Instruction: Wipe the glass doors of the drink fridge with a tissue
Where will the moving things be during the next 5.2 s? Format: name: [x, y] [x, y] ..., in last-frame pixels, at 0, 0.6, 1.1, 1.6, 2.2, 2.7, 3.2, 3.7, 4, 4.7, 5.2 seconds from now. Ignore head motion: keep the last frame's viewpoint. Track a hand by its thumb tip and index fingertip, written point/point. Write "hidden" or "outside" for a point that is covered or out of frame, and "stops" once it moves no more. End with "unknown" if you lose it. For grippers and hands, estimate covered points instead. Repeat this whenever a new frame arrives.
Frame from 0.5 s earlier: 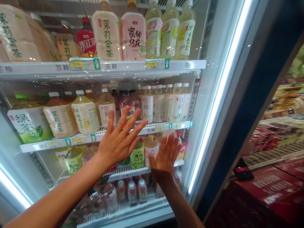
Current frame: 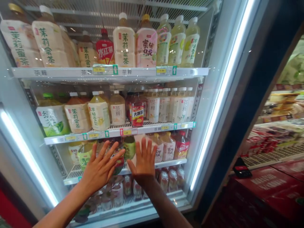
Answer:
white tissue: [142, 144] [104, 144] [86, 132] [33, 95] [40, 107] [97, 104] [155, 98] [192, 87] [161, 121] [132, 160] [125, 164]
left hand: [118, 163]/[124, 150] [76, 166]/[70, 150] [62, 165]/[51, 151] [53, 165]/[33, 150] [58, 157]/[35, 141] [98, 133]/[88, 109] [148, 122]/[154, 98] [152, 110]/[160, 85] [143, 130]/[147, 110] [117, 181]/[118, 170] [106, 189]/[115, 178]
right hand: [128, 158]/[137, 143] [99, 170]/[94, 150] [81, 166]/[70, 144] [43, 138]/[22, 107] [51, 137]/[31, 105] [102, 130]/[90, 100] [158, 117]/[159, 87] [175, 107]/[191, 79] [151, 135]/[162, 112] [123, 172]/[127, 158] [117, 184]/[121, 168]

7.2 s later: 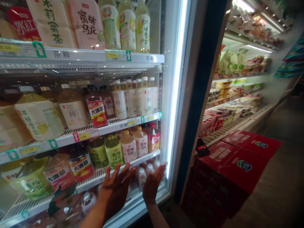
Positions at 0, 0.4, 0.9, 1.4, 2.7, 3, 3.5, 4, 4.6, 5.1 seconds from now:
white tissue: hidden hidden [139, 178] [70, 199] outside [46, 221] [68, 213] [82, 199] [42, 180] [22, 191]
left hand: [127, 182]/[133, 169] [129, 180]/[135, 168] [107, 186]/[110, 174] outside outside outside/[6, 222] outside/[39, 220] [57, 224]/[48, 212] [19, 218]/outside [15, 220]/outside
right hand: [150, 171]/[161, 163] [155, 170]/[168, 163] [140, 170]/[153, 162] [61, 224]/[57, 203] outside outside/[37, 213] [71, 220]/[56, 211] [83, 209]/[72, 200] [51, 184]/[33, 172] [35, 195]/[7, 187]

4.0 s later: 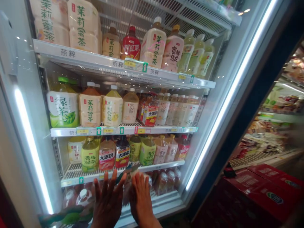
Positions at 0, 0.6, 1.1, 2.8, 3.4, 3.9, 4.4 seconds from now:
white tissue: [136, 178] [127, 153] [119, 156] [129, 167] [149, 164] [152, 178] [163, 179]
left hand: [122, 190]/[125, 177] [102, 176]/[98, 165] [99, 176]/[95, 166] [101, 178]/[102, 168] [117, 173]/[125, 164] [134, 176]/[143, 165] [135, 173]/[145, 161]
right hand: [134, 187]/[133, 176] [127, 158]/[128, 145] [120, 162]/[119, 149] [129, 178]/[128, 168] [145, 168]/[150, 157] [150, 185]/[156, 176] [162, 182]/[169, 173]

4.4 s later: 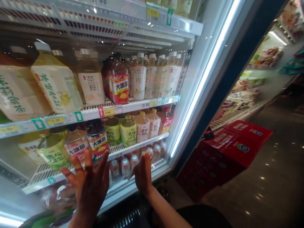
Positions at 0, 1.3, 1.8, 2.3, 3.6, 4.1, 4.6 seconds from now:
white tissue: [139, 163] [151, 164] [147, 168] [140, 174] [2, 143] outside outside
left hand: [105, 166]/[106, 153] [115, 170]/[124, 159] [99, 193]/[107, 181] [75, 214]/[74, 204] [9, 193]/outside outside outside
right hand: [139, 165]/[144, 156] [150, 165]/[159, 157] unknown

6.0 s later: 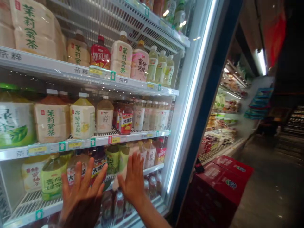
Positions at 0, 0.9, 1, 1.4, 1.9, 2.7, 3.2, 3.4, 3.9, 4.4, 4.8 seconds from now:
white tissue: [127, 166] [167, 137] [173, 124] [140, 167] [95, 198] [49, 169] [73, 198] [99, 139] [130, 179] [141, 183] [139, 142]
left hand: [98, 183]/[107, 166] [102, 183]/[111, 167] [102, 184]/[111, 168] [84, 189]/[88, 169] [61, 195]/[57, 174] [7, 214]/outside [18, 209]/[12, 182] [45, 199]/[40, 176] [103, 193]/[113, 177] [105, 191]/[115, 175] [93, 185]/[100, 169]
right hand: [122, 173]/[132, 156] [159, 142]/[171, 131] [166, 131]/[179, 121] [130, 171]/[143, 157] [77, 205]/[92, 177] [38, 199]/[35, 179] [71, 207]/[65, 195] [92, 152]/[100, 135] [123, 182]/[131, 168] [135, 187]/[143, 175] [131, 152]/[143, 139]

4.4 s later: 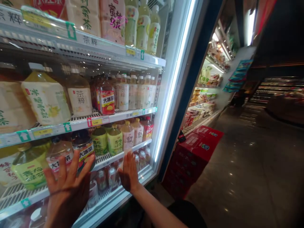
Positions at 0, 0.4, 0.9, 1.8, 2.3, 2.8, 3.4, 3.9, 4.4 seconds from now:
white tissue: [126, 160] [118, 121] [36, 65] outside outside [45, 143] [108, 143] [147, 106] [171, 54]
left hand: [87, 174]/[92, 158] [71, 171]/[70, 155] [15, 180]/outside outside outside [27, 177]/[0, 163] [74, 170]/[77, 151] [123, 134]/[132, 117] [134, 113]/[147, 94]
right hand: [121, 163]/[127, 152] [111, 132]/[121, 116] [31, 90]/[31, 44] outside outside [47, 156]/[36, 131] [105, 151]/[110, 136] [137, 115]/[152, 99] [158, 67]/[173, 49]

